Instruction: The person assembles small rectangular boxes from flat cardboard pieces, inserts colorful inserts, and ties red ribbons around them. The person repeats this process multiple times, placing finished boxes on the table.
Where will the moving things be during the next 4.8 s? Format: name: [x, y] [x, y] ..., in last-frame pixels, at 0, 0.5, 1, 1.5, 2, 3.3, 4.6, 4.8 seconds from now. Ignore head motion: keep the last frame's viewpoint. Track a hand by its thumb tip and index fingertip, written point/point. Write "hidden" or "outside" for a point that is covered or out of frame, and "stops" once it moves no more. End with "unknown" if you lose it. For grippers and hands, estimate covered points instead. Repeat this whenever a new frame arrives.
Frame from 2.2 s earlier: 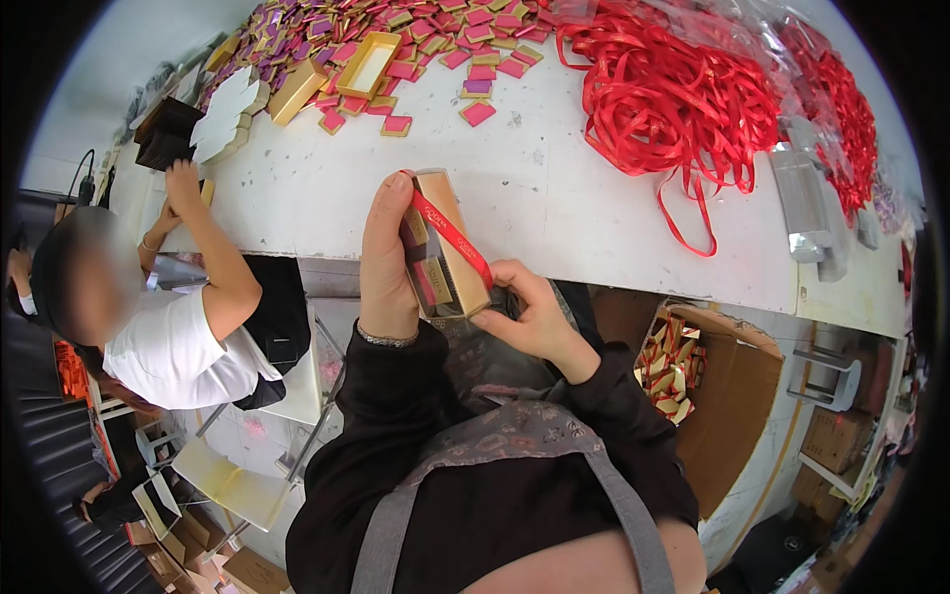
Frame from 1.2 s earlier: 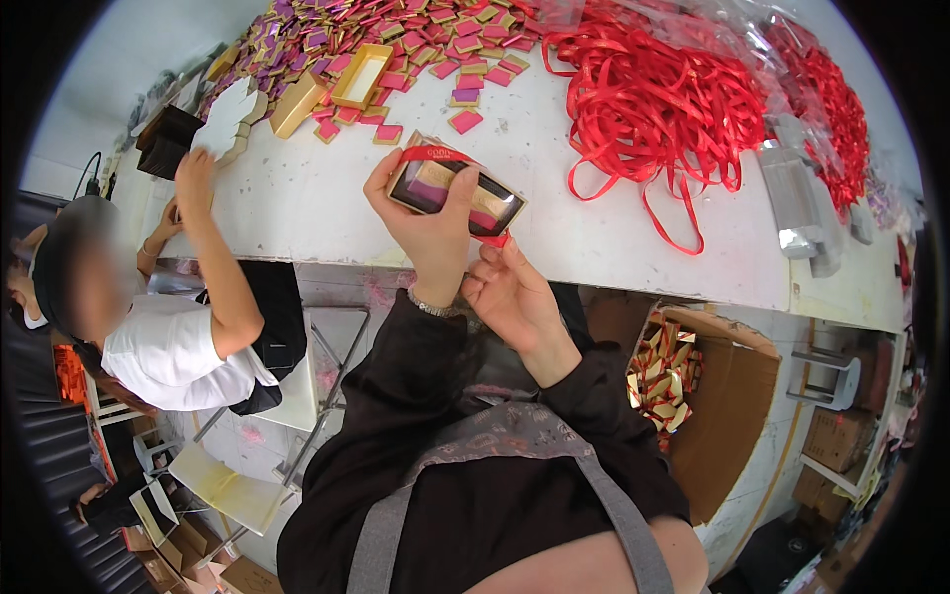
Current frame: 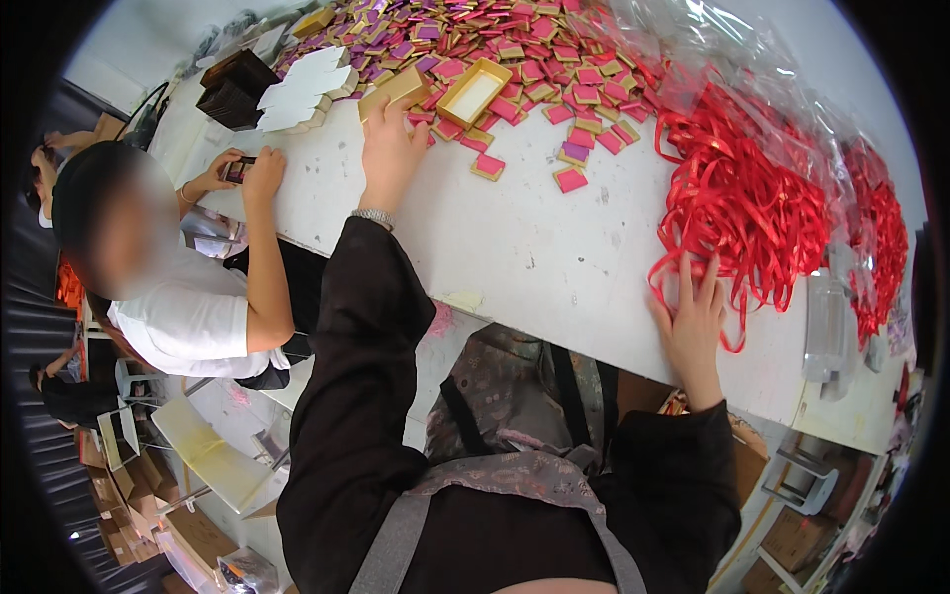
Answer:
pile of red ribbons: [742, 200] [736, 175] [758, 229] stops
white and gold cardboard box blank: hidden [311, 89] [593, 284] [604, 272] [649, 265] [613, 337] [597, 377] [590, 382]
left hand: [423, 126]/[405, 103] [326, 112]/[318, 110] [529, 334]/[546, 327] [562, 312]/[534, 245] [572, 289]/[535, 231] [587, 347]/[591, 292] [607, 338]/[611, 322] [603, 327]/[610, 311]
right hand: [670, 298]/[686, 258] [734, 186]/[746, 150] [638, 307]/[639, 294] [668, 274]/[675, 265] [710, 297]/[704, 295] [624, 363]/[648, 326] [634, 348]/[634, 322] [622, 349]/[625, 326]

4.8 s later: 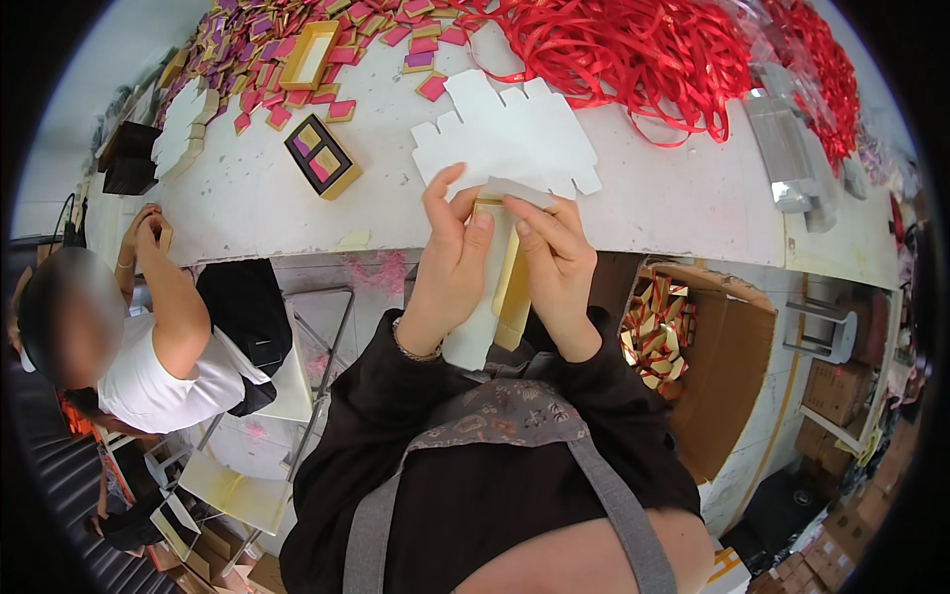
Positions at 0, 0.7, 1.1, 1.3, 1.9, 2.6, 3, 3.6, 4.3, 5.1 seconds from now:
white and gold cardboard box blank: [494, 272] [498, 293] [491, 302] [487, 302] [498, 345] [496, 306] [486, 256] [485, 245] [475, 247] [480, 232]
left hand: [477, 207]/[487, 190] [483, 232]/[498, 215] [481, 244]/[483, 233] [473, 244]/[476, 228] [489, 298]/[491, 272] [480, 259]/[481, 225] [470, 211]/[485, 180] [476, 204]/[487, 172] [459, 215]/[482, 178] [468, 181]/[478, 155]
right hand: [517, 224]/[508, 198] [519, 230]/[505, 210] [509, 258]/[490, 239] [512, 251]/[492, 231] [514, 300]/[517, 271] [526, 248]/[502, 212] [516, 198]/[497, 164] [521, 199]/[504, 171] [502, 194]/[497, 176] [511, 184]/[511, 161]

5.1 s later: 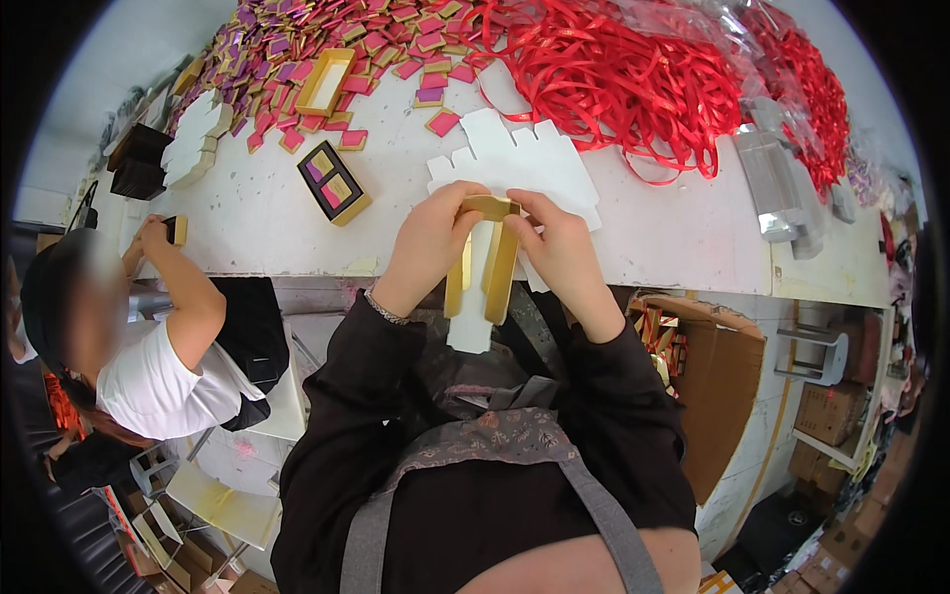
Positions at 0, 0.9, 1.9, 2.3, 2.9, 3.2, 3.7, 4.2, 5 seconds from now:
white and gold cardboard box blank: [481, 264] [489, 283] [492, 231] [489, 260] [490, 265] [484, 275] [494, 280] [491, 278] [483, 278]
left hand: [472, 216]/[482, 191] [481, 223]/[487, 207] [426, 234]/[420, 201] [474, 258]/[445, 196] [473, 251]/[480, 212] [467, 245]/[470, 211] [482, 256]/[489, 220] [482, 223]/[477, 216] [475, 233]/[497, 228]
right hand: [512, 220]/[512, 198] [512, 231]/[507, 213] [513, 263]/[606, 200] [513, 233]/[532, 183] [505, 227]/[503, 216] [489, 235]/[494, 225] [492, 245]/[494, 225] [512, 236]/[509, 222] [486, 229]/[496, 221]

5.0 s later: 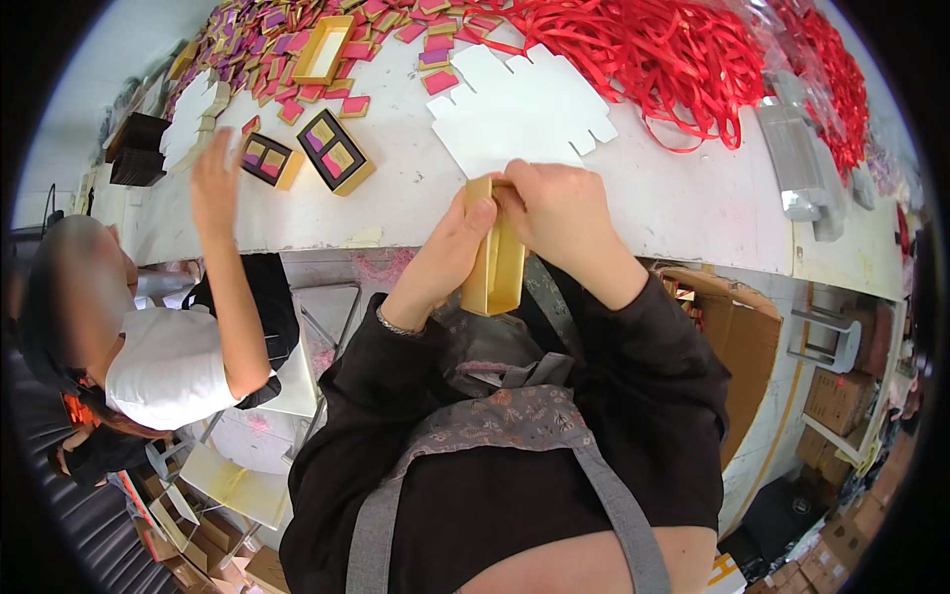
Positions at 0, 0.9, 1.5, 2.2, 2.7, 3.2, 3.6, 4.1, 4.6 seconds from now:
white and gold cardboard box blank: [494, 248] [157, 211] [157, 211] [157, 211] [157, 211] [157, 211] hidden hidden hidden
white and gold cardboard box blank: [520, 116] [487, 192] [524, 154] [505, 179] [499, 191] [516, 224] [512, 225] [521, 269] [510, 281]
left hand: [486, 199]/[510, 194] [435, 228]/[431, 185] [459, 174]/[451, 168] [381, 190]/[454, 162] [453, 186]/[449, 178] [491, 238]/[473, 182] [491, 225]/[484, 156] [503, 254]/[519, 217] [497, 231]/[505, 190]
right hand: [497, 195]/[508, 186] [550, 242]/[552, 211] [602, 171]/[605, 163] [593, 197]/[585, 174] [597, 209]/[528, 193] [535, 225]/[553, 189] [535, 225]/[543, 167] [551, 226]/[534, 207] [535, 217]/[538, 212]

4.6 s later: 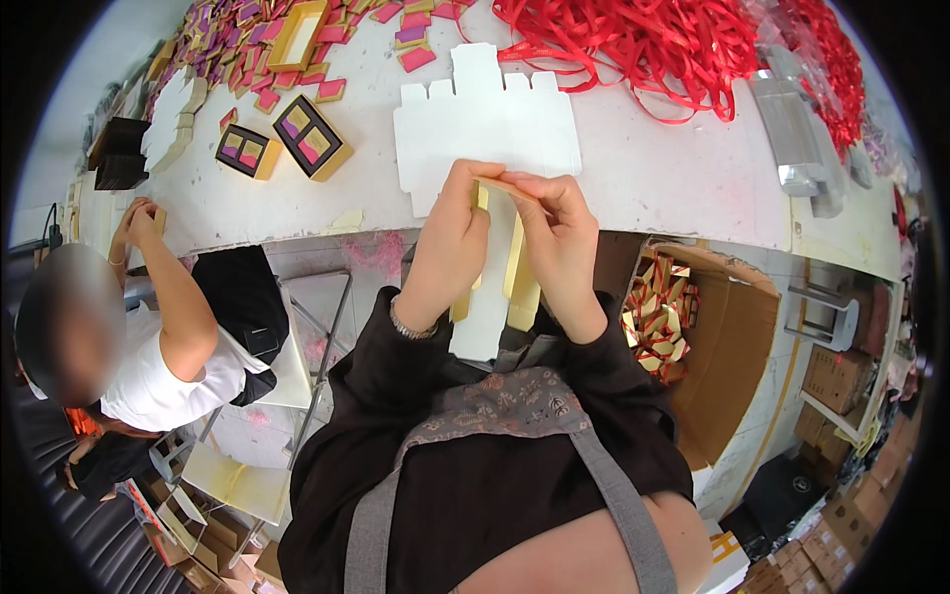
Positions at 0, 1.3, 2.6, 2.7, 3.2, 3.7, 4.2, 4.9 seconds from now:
white and gold cardboard box blank: [494, 260] [494, 213] [493, 161] [494, 162] [502, 195] [511, 202] [520, 216] [494, 226]
left hand: [481, 210]/[489, 167] [474, 145]/[481, 132] [474, 170]/[451, 118] [474, 179]/[461, 132] [479, 185]/[482, 138] [488, 177]/[483, 137] [497, 178]/[495, 150] [463, 147]/[513, 126]
right hand: [521, 193]/[523, 188] [528, 152]/[522, 139] [518, 166]/[528, 120] [517, 163]/[520, 120] [520, 153]/[507, 139] [527, 153]/[509, 145] [516, 171]/[515, 151] [508, 156]/[510, 144]

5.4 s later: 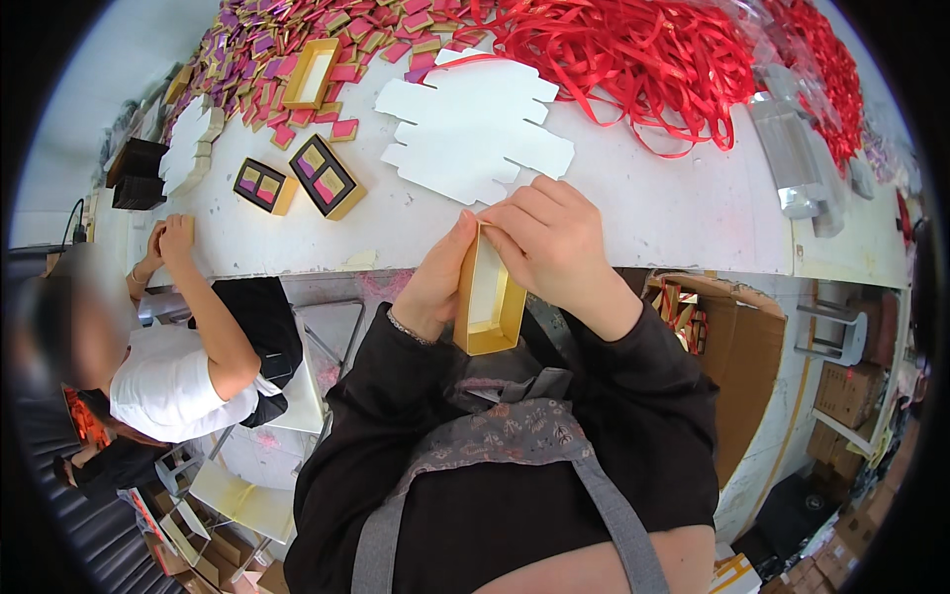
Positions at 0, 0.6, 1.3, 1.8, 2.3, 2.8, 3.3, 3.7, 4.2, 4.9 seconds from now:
white and gold cardboard box blank: [491, 287] [228, 110] [186, 85] hidden hidden hidden hidden hidden hidden hidden
white and gold cardboard box blank: [473, 126] [473, 126] [480, 227] [509, 239] [520, 228] [502, 220] [496, 222] [487, 213] [502, 225] [499, 269]
left hand: [452, 210]/[507, 216] [187, 176]/[250, 128] [415, 253]/[405, 220] [483, 234]/[471, 218] [493, 204]/[497, 162] [478, 228]/[467, 162] [471, 221]/[457, 173] [468, 225]/[448, 161] [479, 228]/[466, 158] [480, 212]/[471, 186]
right hand: [496, 228]/[499, 227] [473, 202]/[497, 142] [530, 226]/[541, 178] [528, 238]/[541, 197] [537, 206]/[533, 169] [530, 222]/[533, 160] [523, 231]/[538, 178] [514, 241]/[528, 180] [527, 216]/[529, 156] [515, 209]/[509, 204]

